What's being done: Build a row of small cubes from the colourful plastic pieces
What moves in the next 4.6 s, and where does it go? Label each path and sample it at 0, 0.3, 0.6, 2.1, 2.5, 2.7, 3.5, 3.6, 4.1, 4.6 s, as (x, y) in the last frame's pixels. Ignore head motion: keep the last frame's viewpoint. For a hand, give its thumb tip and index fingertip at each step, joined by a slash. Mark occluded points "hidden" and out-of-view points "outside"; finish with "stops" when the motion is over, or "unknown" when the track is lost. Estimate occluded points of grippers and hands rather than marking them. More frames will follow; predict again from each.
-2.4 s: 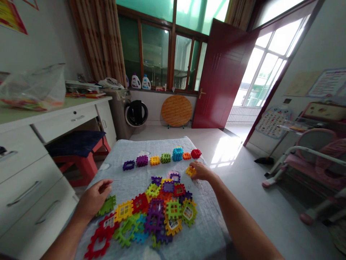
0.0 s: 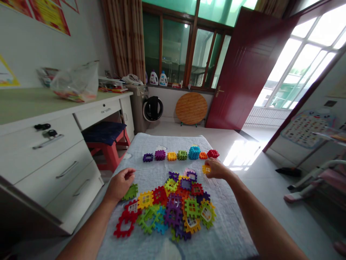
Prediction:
yellow plastic building piece: (206, 169) (180, 154) (171, 152) stops
purple plastic panel piece: (185, 184) (185, 184) (185, 184) (187, 183) (192, 171) (201, 168) hidden hidden hidden hidden
right hand: (207, 175)/(205, 166) (182, 162)/(180, 152) (172, 160)/(171, 151) (189, 188)/(186, 178) (194, 171)/(193, 171) (202, 168)/(201, 164) (192, 184)/(192, 173) (193, 184)/(193, 173) (194, 180)/(193, 171) (196, 178)/(193, 175)

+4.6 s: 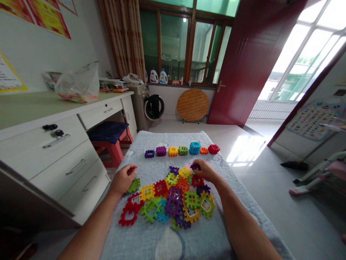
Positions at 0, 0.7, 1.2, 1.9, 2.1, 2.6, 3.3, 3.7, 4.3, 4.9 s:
purple plastic panel piece: hidden (202, 167) (202, 166) (202, 164) (202, 165) (197, 165) (189, 165) (186, 169) (148, 152) (149, 152)
purple plastic frame piece: (195, 167) (202, 164) (202, 164) (202, 162) (202, 163) (197, 163) (188, 163) (186, 168) (148, 150) (149, 150)
left hand: (136, 171)/(137, 168) (137, 171)/(137, 168) (137, 171)/(137, 168) (136, 171)/(137, 168) (136, 171)/(137, 168) (136, 171)/(137, 168) (176, 173)/(179, 158) (184, 175)/(182, 167) (147, 157)/(149, 151) (146, 158)/(149, 150)
right hand: (196, 172)/(193, 169) (203, 162)/(202, 157) (203, 169)/(201, 160) (202, 166)/(202, 158) (202, 168)/(202, 159) (198, 168)/(198, 157) (191, 170)/(191, 154) (188, 174)/(185, 159) (195, 164)/(194, 153) (197, 165)/(195, 157)

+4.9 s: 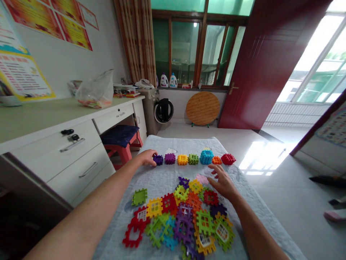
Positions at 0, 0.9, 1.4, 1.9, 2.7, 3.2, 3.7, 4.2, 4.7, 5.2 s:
left hand: (155, 165)/(158, 157) (170, 164)/(171, 155) (171, 162)/(173, 154) (172, 165)/(175, 155) (170, 166)/(173, 156) (163, 158)/(165, 148) (144, 189)/(149, 181) (140, 193)/(144, 187) (139, 188)/(143, 184) (136, 187)/(140, 183)
right hand: (210, 178)/(208, 168) (210, 179)/(207, 170) (210, 179)/(207, 170) (210, 179)/(207, 170) (210, 179)/(207, 170) (212, 178)/(209, 171) (215, 176)/(212, 174) stops

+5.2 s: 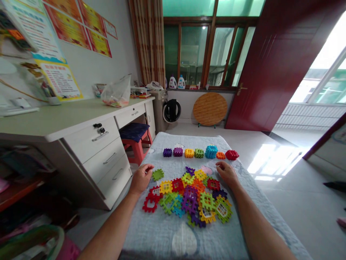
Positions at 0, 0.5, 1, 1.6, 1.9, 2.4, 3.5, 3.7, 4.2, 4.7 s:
yellow plastic window piece: (166, 187) (166, 187) (166, 187) (166, 186) (168, 175) (173, 169) (190, 149) stops
left hand: (151, 170)/(154, 168) (151, 170)/(153, 169) (153, 173)/(155, 172) (165, 195)/(170, 183) (170, 182)/(172, 175) (172, 167)/(176, 166) (188, 154)/(191, 147) (189, 155)/(191, 149) (190, 153)/(191, 146) (177, 188)/(179, 178)

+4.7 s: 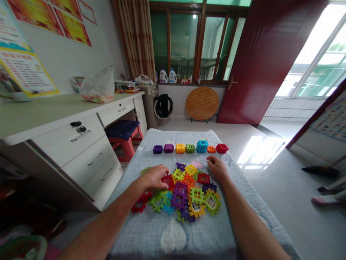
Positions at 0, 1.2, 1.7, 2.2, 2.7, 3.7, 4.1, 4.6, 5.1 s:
red plastic window piece: (167, 181) (162, 175) (162, 175) (162, 175) (162, 175) (164, 174) (164, 173) (166, 167) (165, 168)
red plastic frame piece: (139, 206) (139, 206) (138, 198) (148, 174) (163, 168) (164, 172) (164, 171) (166, 165) (165, 166)
left hand: (166, 185)/(169, 175) (148, 188)/(153, 178) (138, 211)/(145, 192) (151, 179)/(154, 172) (161, 168)/(165, 167) (162, 180)/(167, 171) (162, 178)/(165, 171) (165, 172)/(168, 160) (147, 169)/(149, 163)
right hand: (209, 162)/(207, 161) (210, 163)/(207, 160) (209, 162)/(207, 160) (209, 162)/(207, 160) (210, 162)/(207, 161) (210, 163)/(207, 161) (210, 162)/(207, 161) (209, 162)/(206, 161) (174, 167)/(171, 159)

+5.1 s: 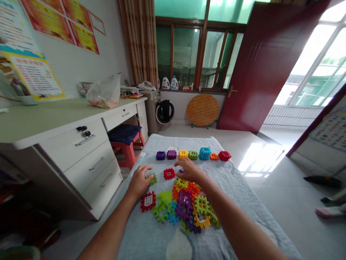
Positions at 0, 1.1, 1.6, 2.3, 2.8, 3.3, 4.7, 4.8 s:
red plastic window piece: (169, 175) (213, 150) (225, 153) stops
red plastic frame piece: (169, 173) (213, 149) (225, 152) stops
red plastic lattice piece: (207, 187) (207, 187) (207, 187) (207, 187) (207, 187) (207, 187) (215, 175) (215, 174)
right hand: (179, 174)/(175, 166) (214, 155)/(209, 147) (229, 158)/(224, 151) (227, 155)/(224, 145) (215, 176)/(212, 173) (216, 175)/(213, 173) (218, 178)/(214, 169) (214, 177)/(216, 169)

